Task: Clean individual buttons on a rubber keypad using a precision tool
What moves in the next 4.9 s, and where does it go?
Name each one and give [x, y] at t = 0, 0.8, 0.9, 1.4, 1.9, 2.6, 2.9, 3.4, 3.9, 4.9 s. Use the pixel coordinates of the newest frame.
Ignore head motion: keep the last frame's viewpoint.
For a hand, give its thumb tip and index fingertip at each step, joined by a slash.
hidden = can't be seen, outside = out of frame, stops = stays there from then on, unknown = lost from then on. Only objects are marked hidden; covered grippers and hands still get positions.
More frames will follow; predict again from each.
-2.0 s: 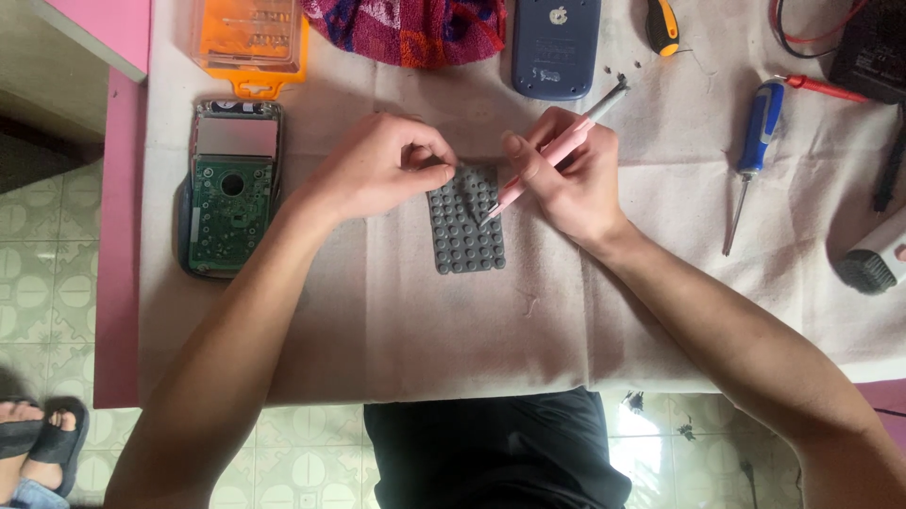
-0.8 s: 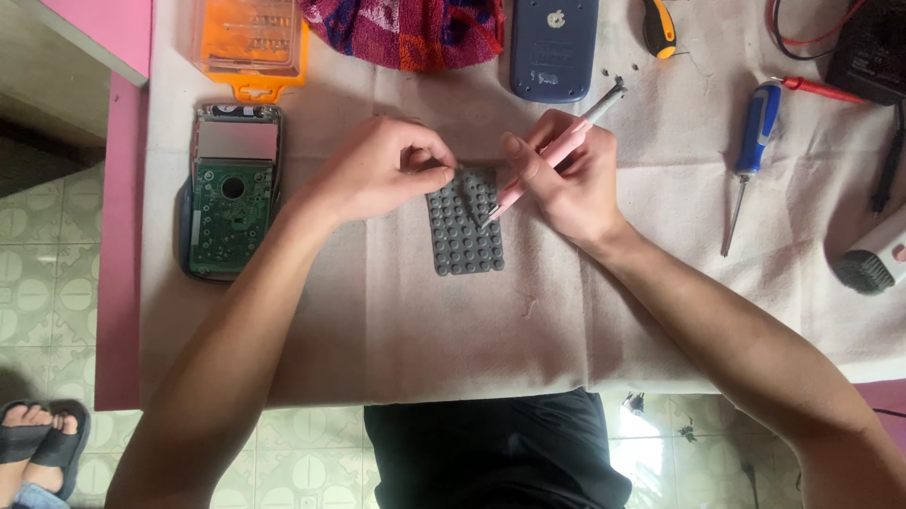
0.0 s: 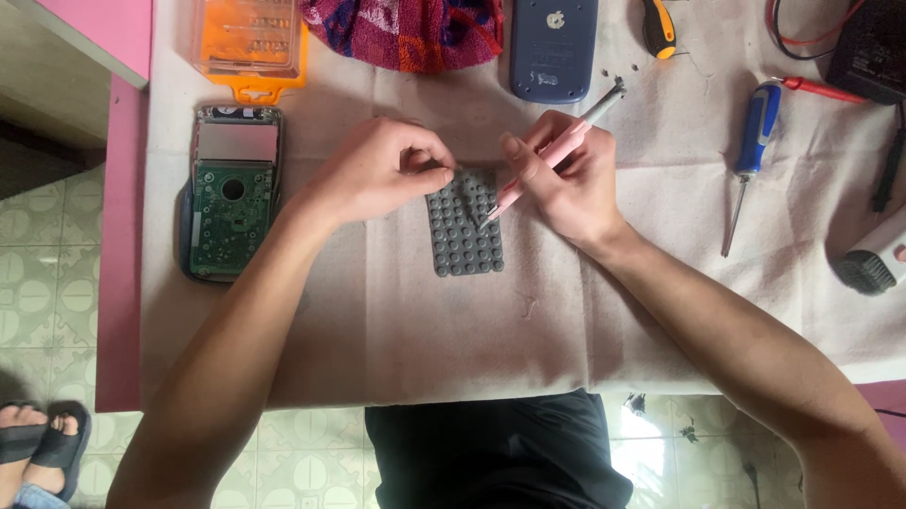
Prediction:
right hand: [494, 139]/[506, 170] [489, 140]/[501, 172] [490, 139]/[502, 170] [497, 138]/[507, 170] [497, 138]/[507, 169] [495, 133]/[507, 167] [497, 134]/[508, 168] [493, 134]/[505, 166] [523, 127]/[536, 160] [511, 129]/[527, 167]

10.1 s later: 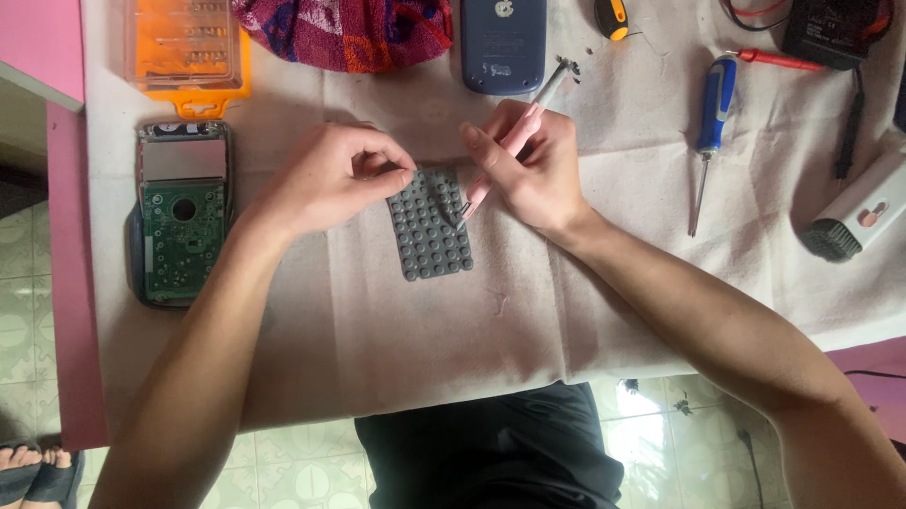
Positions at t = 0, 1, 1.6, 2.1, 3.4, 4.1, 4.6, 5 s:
gray rubber keypad: [428, 223] [428, 224] [429, 225] [428, 224] [428, 226] [430, 258] [426, 247] [427, 240]
pink pen-shaped precision tool: [514, 143] [516, 141] [514, 141] [514, 140] [514, 140] [506, 180] [508, 170] [515, 163]
left hand: [402, 184]/[410, 176] [403, 186]/[410, 176] [404, 187]/[411, 177] [404, 187]/[411, 178] [403, 190]/[408, 181] [406, 227]/[411, 216] [403, 210]/[405, 203] [407, 206]/[408, 196]
right hand: [456, 126]/[466, 160] [465, 127]/[475, 159] [464, 126]/[475, 160] [468, 124]/[478, 155] [467, 130]/[477, 158] [457, 170]/[466, 195] [462, 154]/[469, 184] [468, 145]/[479, 176]

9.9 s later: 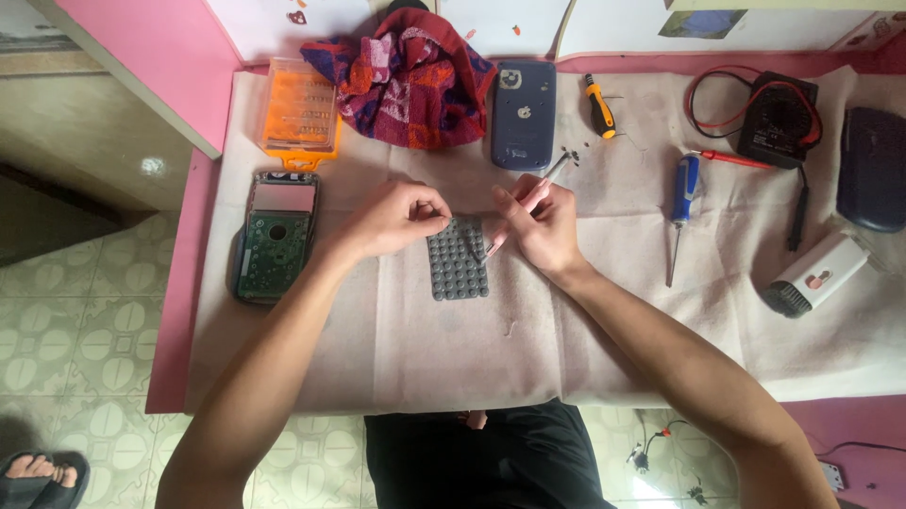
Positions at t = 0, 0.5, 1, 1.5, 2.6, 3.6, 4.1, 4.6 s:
gray rubber keypad: [456, 257] [456, 258] [457, 258] [456, 258] [457, 259] [460, 230] [458, 204] [456, 198]
pink pen-shaped precision tool: [527, 206] [525, 207] [525, 208] [524, 211] [524, 210] [569, 157] [549, 165] [549, 167]
left hand: [445, 228]/[447, 221] [444, 229]/[447, 223] [444, 230]/[447, 223] [444, 228]/[447, 223] [445, 229]/[448, 223] [456, 199]/[461, 194] [451, 170]/[456, 161] [449, 168]/[452, 158]
right hand: [492, 191]/[498, 214] [496, 191]/[501, 212] [495, 192]/[501, 212] [488, 197]/[497, 220] [483, 195]/[490, 219] [568, 132]/[542, 150] [504, 172]/[512, 175] [504, 178]/[513, 174]

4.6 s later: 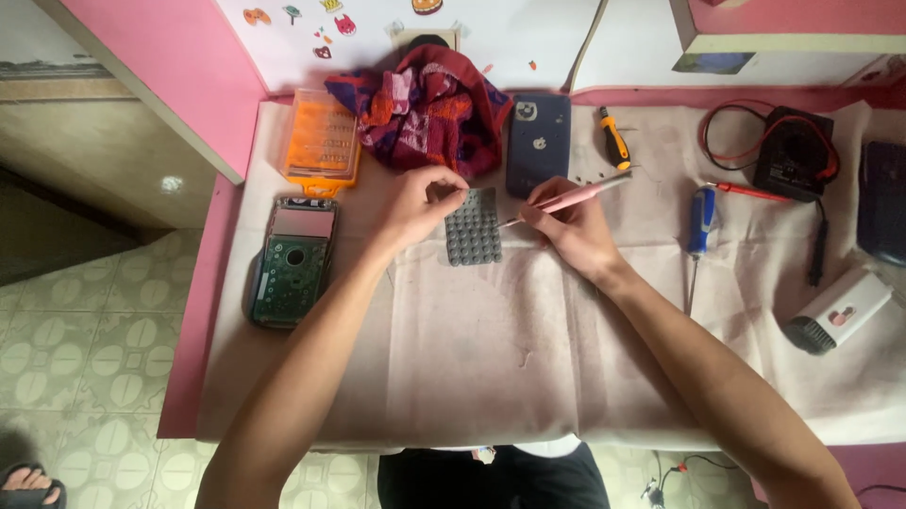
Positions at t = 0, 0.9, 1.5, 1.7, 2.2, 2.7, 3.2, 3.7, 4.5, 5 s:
pink pen-shaped precision tool: [565, 199] [559, 201] [558, 201] [560, 200] [559, 202] [561, 201] [561, 202] [560, 202] [559, 192] [546, 200]

